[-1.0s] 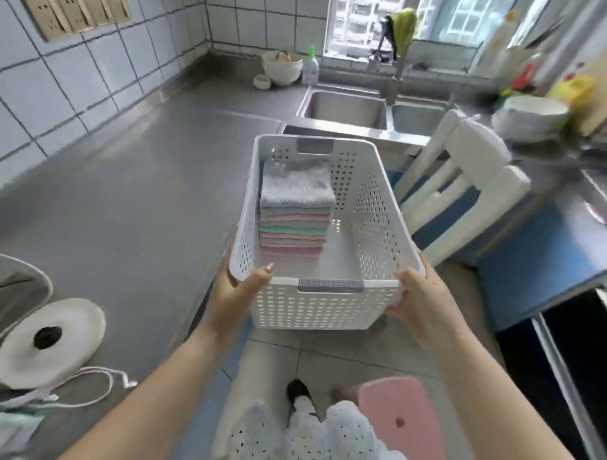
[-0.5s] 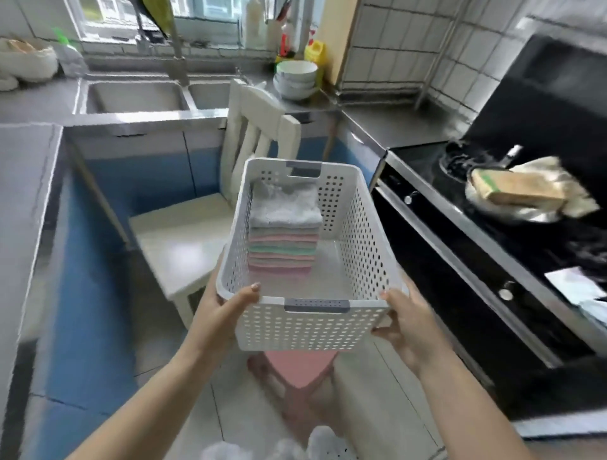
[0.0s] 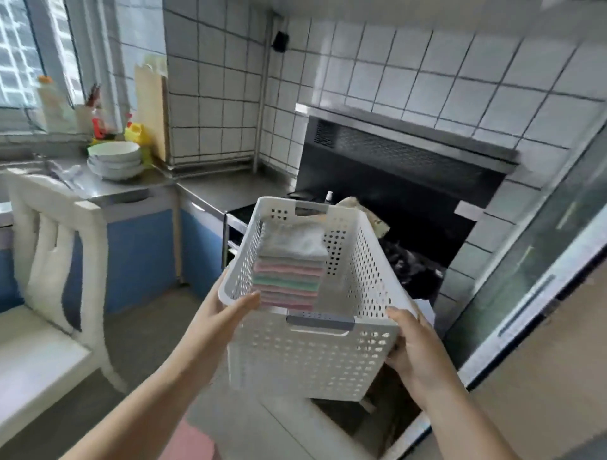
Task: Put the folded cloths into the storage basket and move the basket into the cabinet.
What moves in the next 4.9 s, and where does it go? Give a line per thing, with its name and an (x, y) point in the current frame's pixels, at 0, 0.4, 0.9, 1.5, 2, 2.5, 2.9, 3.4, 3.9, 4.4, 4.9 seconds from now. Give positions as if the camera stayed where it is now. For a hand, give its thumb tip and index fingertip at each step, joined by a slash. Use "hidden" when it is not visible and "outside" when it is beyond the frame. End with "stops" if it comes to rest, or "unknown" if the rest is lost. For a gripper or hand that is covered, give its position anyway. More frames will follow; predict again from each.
white perforated basket with folded cloths: (313, 304) (471, 188) (442, 42) outside outside outside outside outside outside outside outside
left hand: (264, 295)/(261, 259) (413, 174)/(379, 157) (408, 30)/(393, 12) outside outside outside outside outside outside outside outside
right hand: (385, 308)/(380, 286) (495, 174)/(479, 181) (516, 8)/(516, 17) outside outside outside outside outside outside outside outside

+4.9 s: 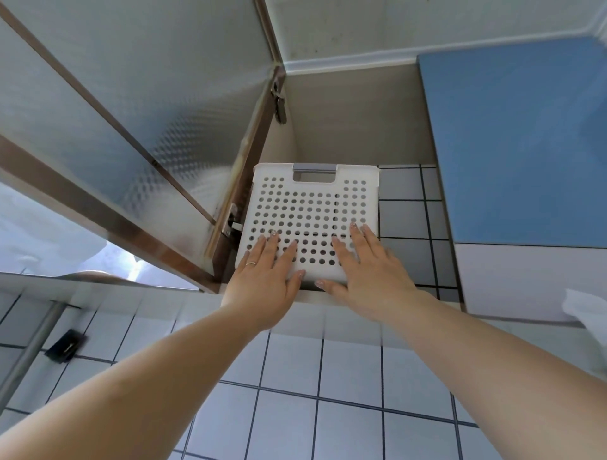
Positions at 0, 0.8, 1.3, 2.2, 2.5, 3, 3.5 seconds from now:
blue cabinet door: (138, 123) (138, 123) (138, 123) (240, 113) (332, 147) (339, 164) (336, 169)
left hand: (299, 269)/(291, 236) (303, 272)/(296, 248) (180, 300)/(175, 302) (207, 282)/(162, 208) (320, 305)/(308, 255) (347, 341)/(358, 274) (346, 345)/(364, 282)
right hand: (318, 279)/(335, 233) (318, 281)/(331, 248) (259, 320)/(248, 264) outside/(107, 361) (329, 419)/(293, 317) (441, 412)/(427, 326) (423, 377)/(403, 317)

